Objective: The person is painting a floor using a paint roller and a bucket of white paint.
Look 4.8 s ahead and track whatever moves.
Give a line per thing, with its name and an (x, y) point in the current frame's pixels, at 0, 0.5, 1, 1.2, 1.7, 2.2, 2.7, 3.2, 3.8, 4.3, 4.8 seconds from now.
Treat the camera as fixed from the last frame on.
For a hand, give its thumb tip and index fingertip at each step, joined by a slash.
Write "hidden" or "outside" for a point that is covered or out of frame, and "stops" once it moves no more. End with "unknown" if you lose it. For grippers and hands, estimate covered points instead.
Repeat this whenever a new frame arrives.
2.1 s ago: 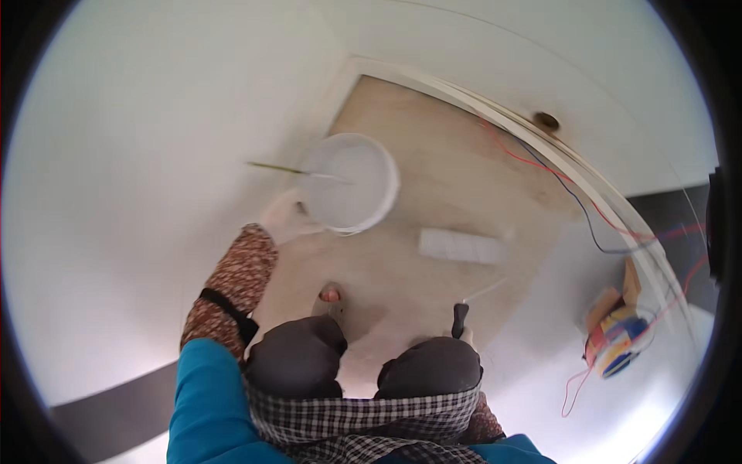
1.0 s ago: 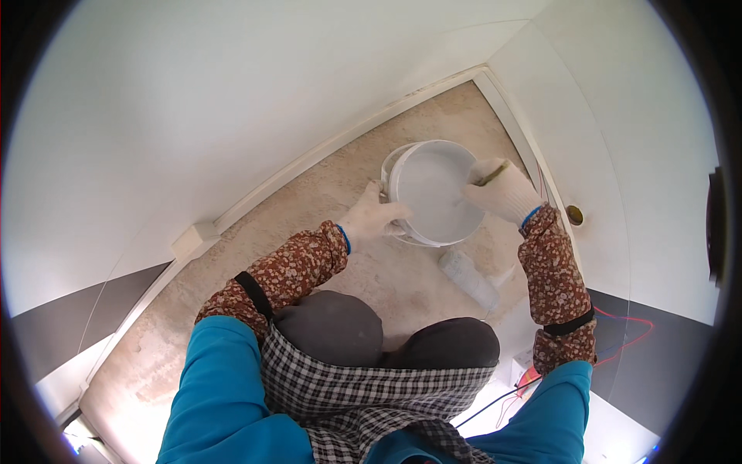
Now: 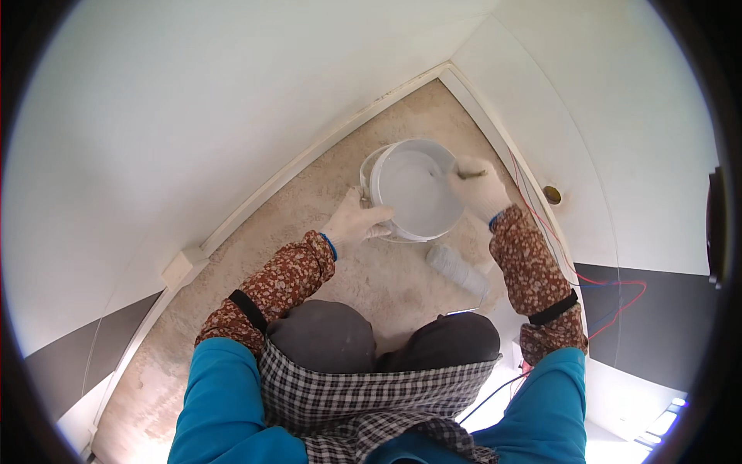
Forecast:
white paint bucket: (416, 190) (413, 188) (406, 184) (402, 180) (415, 174) (388, 167) (412, 180) (430, 198) (451, 241) (401, 221) (332, 240)
green stirring stick: (461, 175) (449, 191) (417, 171) (415, 145) (311, 140) (320, 141) (352, 155) (388, 153) (435, 191) (347, 188) (258, 232)
paint roller with black handle: (459, 271) (459, 271) (459, 271) (459, 271) (459, 271) (459, 271) (439, 267) (454, 287) (468, 318) (468, 292) (448, 284)
left hand: (392, 207)/(376, 193) (387, 207)/(370, 194) (382, 208)/(387, 199) (379, 192)/(373, 179) (382, 185)/(380, 163) (364, 154)/(361, 156) (388, 171)/(383, 164) (418, 175)/(408, 167) (458, 216)/(446, 197) (377, 205)/(375, 187) (292, 239)/(298, 215)
right hand: (445, 171)/(444, 172) (434, 190)/(435, 195) (411, 186)/(410, 182) (419, 164)/(419, 156) (346, 165)/(345, 163) (454, 254)/(457, 253) (422, 324)/(420, 326) (435, 349)/(429, 352) (442, 367)/(438, 370) (450, 357)/(445, 356) (443, 353)/(441, 351)

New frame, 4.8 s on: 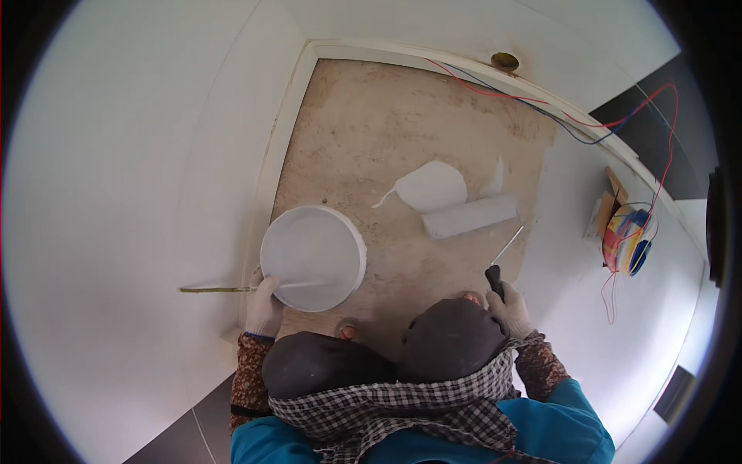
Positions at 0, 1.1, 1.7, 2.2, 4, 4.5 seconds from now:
white paint bucket: (313, 259) (307, 272) (305, 272) (306, 272) (310, 268) (313, 271)
paint roller with black handle: (470, 218) (405, 128) (523, 198) (464, 184) (345, 91) (380, 105)
left hand: (276, 279)/(278, 257) (274, 295)/(273, 274) (268, 288)/(268, 275) (269, 289)/(272, 276) (279, 292)/(277, 276) (279, 293)/(280, 281)
right hand: (491, 294)/(493, 291) (454, 180)/(460, 184) (576, 219)/(580, 216) (522, 203)/(532, 198) (372, 103)/(391, 101) (419, 118)/(432, 114)

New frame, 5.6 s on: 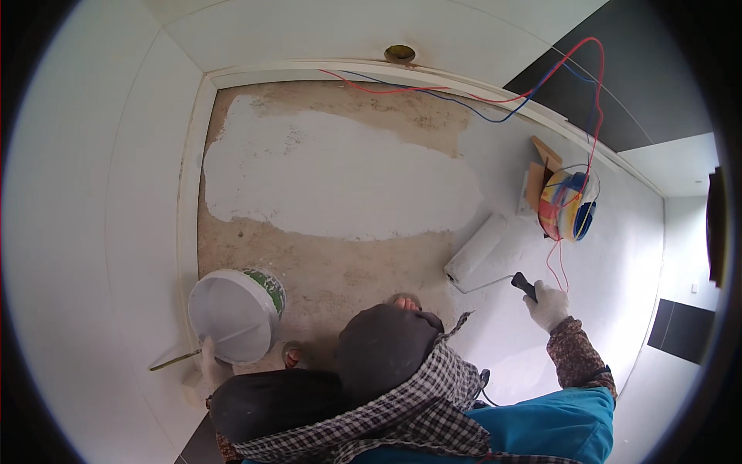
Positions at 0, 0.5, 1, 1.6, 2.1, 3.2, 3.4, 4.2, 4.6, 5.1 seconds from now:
paint roller with black handle: (478, 249) (444, 173) (365, 126) (285, 120) (231, 122) (318, 124) (327, 131) (440, 139) (406, 144) (422, 139)
left hand: (206, 339)/(214, 326) (205, 342)/(212, 331) (212, 344)/(213, 331) (217, 345)/(217, 331) (210, 343)/(211, 329) (216, 342)/(217, 330) (219, 353)/(219, 343) (218, 332)/(218, 325) stops
right hand: (527, 298)/(538, 294) (514, 204)/(521, 201) (441, 145)/(448, 137) (356, 120)/(365, 108) (286, 108)/(296, 96) (388, 131)/(400, 122) (401, 139)/(408, 130) (490, 152)/(501, 146) (467, 149)/(476, 142) (477, 144)/(487, 138)

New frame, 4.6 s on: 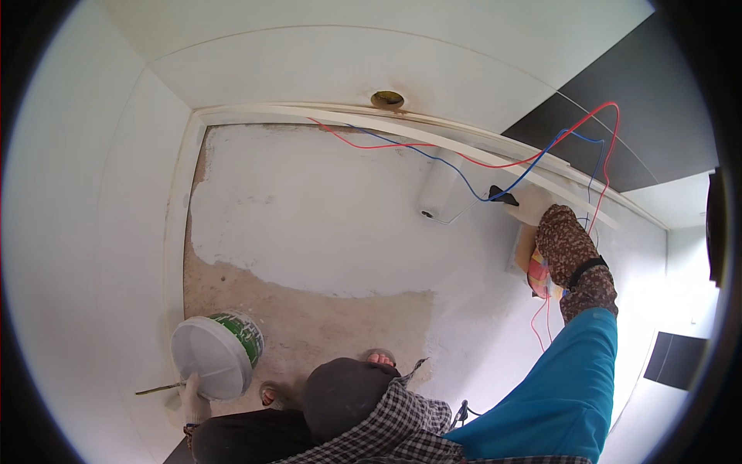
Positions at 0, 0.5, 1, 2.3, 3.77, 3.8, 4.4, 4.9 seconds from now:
white paint bucket: (217, 355) (218, 355) (218, 354) (217, 355) (218, 362) (218, 362) (202, 370) (212, 371)
green stirring stick: (185, 383) (186, 382) (184, 382) (185, 382) (187, 389) (186, 390) (183, 394) (198, 405)
paint roller with black handle: (441, 184) (459, 184) (350, 166) (295, 157) (217, 192) (219, 192) (220, 208) (236, 160)
left hand: (193, 378)/(193, 364) (195, 378)/(192, 365) (196, 377)/(192, 362) (199, 380)/(193, 360) (197, 390)/(197, 370) (197, 390)/(197, 370) (193, 393)/(195, 378) (197, 395)/(200, 383)
right hand: (509, 209)/(518, 201) (522, 207)/(531, 201) (421, 180)/(434, 173) (360, 178)/(374, 170) (264, 266)/(277, 273) (262, 268)/(275, 276) (239, 199)/(242, 205) (255, 169)/(255, 160)

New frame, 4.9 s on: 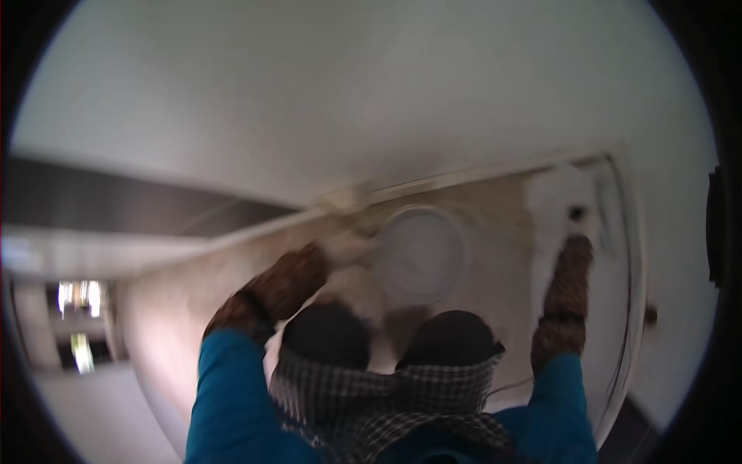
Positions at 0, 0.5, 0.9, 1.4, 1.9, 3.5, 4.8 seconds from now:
white paint bucket: (420, 255) (425, 294) (385, 296) (369, 292) (357, 287) (362, 275) (354, 278)
green stirring stick: (362, 248) (368, 276) (335, 277) (321, 275) (306, 273) (318, 236) (309, 261)
paint roller with black handle: (570, 191) (588, 241) (526, 259) (548, 248) (610, 230) hidden (601, 227)
left hand: (383, 248)/(387, 240) (379, 296)/(395, 266) (339, 299)/(359, 268) (324, 292)/(341, 278) (317, 286)/(332, 273) (341, 263)/(345, 257) (311, 290)/(326, 271)
right hand: (571, 213)/(576, 208) (536, 240)/(551, 241) (486, 270)/(487, 270) (498, 270)/(507, 264) (560, 229)/(563, 226) (557, 164)/(559, 162) (542, 236)/(549, 232)

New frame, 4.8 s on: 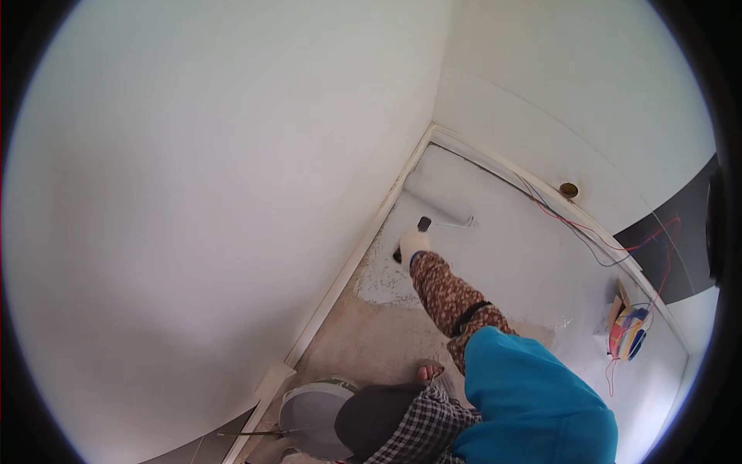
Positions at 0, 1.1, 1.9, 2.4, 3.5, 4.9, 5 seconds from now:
white paint bucket: (317, 416) (316, 420) (325, 420) (331, 419) (332, 418) (314, 417) (313, 417)
paint roller with black handle: (438, 198) (452, 168) (410, 254) (410, 256) (398, 277) (499, 318) (529, 338)
left hand: (296, 450)/(293, 429) (295, 442)/(295, 428) (295, 441)/(301, 433) (298, 438)/(304, 430) (300, 441)/(304, 422) (286, 438)/(284, 422) (283, 436)/(281, 424)
right hand: (407, 254)/(409, 246) (428, 219)/(428, 218) (393, 298)/(397, 306) (391, 308)/(398, 305) (401, 316)/(397, 330) (545, 347)/(552, 343) (570, 368)/(578, 364)

